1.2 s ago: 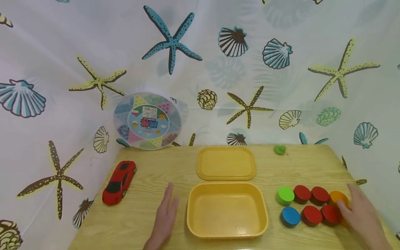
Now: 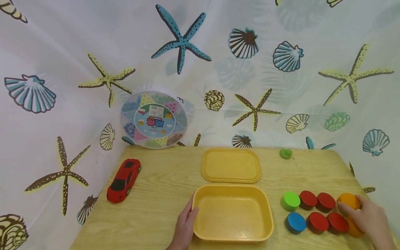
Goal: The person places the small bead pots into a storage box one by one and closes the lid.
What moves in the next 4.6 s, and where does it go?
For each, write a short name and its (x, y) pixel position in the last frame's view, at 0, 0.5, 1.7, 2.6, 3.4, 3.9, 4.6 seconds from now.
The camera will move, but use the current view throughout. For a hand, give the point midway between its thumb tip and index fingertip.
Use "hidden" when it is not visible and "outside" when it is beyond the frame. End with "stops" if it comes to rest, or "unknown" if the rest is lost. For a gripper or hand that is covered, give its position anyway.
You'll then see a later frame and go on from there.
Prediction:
orange bead pot: (348, 203) (341, 193) (257, 194) (220, 203) (209, 201) stops
right hand: (322, 192) (315, 183) (237, 186) (206, 197) (203, 194) (219, 191) (270, 187)

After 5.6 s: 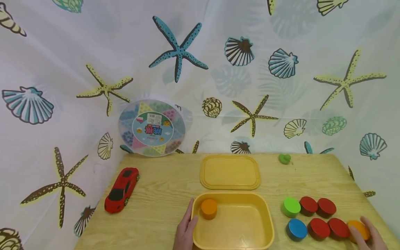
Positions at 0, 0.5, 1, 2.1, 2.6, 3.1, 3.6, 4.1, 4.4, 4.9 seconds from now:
orange bead pot: (359, 231) (358, 230) (358, 229) (360, 223) (340, 210) (309, 205) (277, 207) (243, 217) (232, 222) (214, 229)
right hand: (331, 210) (331, 214) (334, 215) (334, 206) (315, 198) (286, 194) (257, 196) (227, 206) (216, 211) (199, 219)

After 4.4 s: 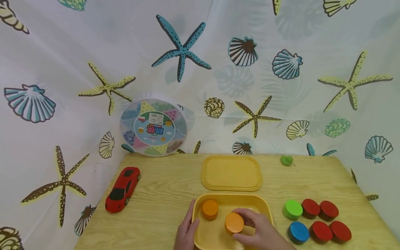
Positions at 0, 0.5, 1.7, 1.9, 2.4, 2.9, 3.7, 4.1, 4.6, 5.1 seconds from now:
orange bead pot: (234, 224) (215, 230) (207, 231) stops
right hand: (218, 212) (201, 220) (198, 216) (209, 211) (239, 196) (266, 186) (304, 191) (303, 197) stops

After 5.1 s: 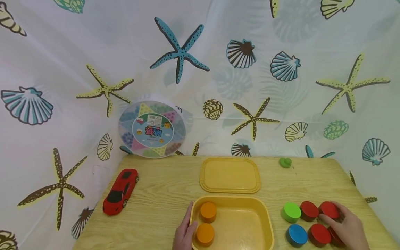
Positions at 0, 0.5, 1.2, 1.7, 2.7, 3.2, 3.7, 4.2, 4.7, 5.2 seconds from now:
red bead pot: (329, 211) (332, 207) (315, 200) (285, 201) (234, 210) (227, 211) (226, 212) (222, 211) stops
right hand: (302, 198) (306, 195) (291, 188) (263, 189) (216, 202) (210, 205) (211, 205) (212, 204) (219, 198) (252, 193)

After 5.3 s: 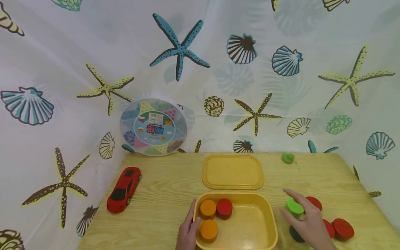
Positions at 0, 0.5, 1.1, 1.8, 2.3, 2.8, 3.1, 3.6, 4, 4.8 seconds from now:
red bead pot: (342, 229) (342, 229) (343, 229) (344, 229) (348, 222) (324, 210) (300, 208) (258, 216) (238, 226) (226, 230)
right hand: (262, 190) (303, 197) (314, 209) (316, 213) (320, 205) (298, 198) (276, 196) (239, 205) (220, 216) (211, 222)

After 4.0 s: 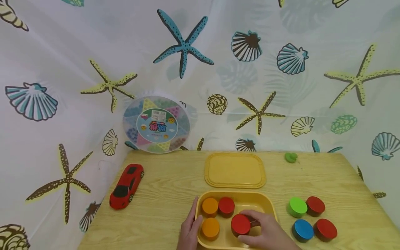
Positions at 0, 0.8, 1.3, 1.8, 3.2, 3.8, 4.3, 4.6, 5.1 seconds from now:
red bead pot: (241, 225) (228, 228) stops
red bead pot: (325, 230) (325, 230) (325, 230) (325, 230) (325, 230) (332, 228) (326, 216) (301, 209) (262, 210)
right hand: (223, 215) (214, 220) (219, 213) (277, 198) (301, 213) (310, 210) (302, 199) (277, 196) (242, 199)

